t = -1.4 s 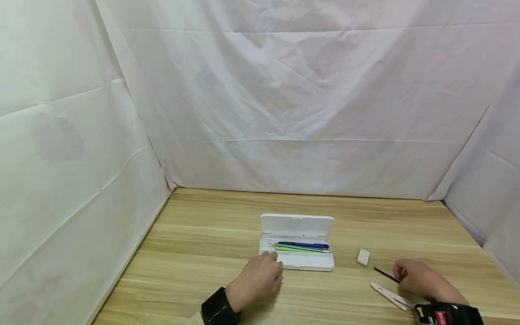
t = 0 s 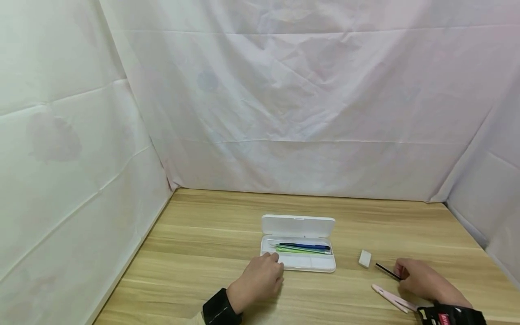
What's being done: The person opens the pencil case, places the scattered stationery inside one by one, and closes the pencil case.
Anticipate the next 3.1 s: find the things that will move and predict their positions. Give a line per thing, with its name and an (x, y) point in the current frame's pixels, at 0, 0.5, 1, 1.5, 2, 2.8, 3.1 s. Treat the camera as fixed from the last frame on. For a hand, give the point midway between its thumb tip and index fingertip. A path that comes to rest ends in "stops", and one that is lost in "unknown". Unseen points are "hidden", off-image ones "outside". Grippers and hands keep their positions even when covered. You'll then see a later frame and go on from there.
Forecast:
black pencil: (409, 284) (407, 280) (402, 276) (391, 269) (381, 263) (360, 254) (348, 249)
right hand: (402, 283) (400, 279) (395, 275) (384, 268) (373, 262) (351, 253) (340, 249)

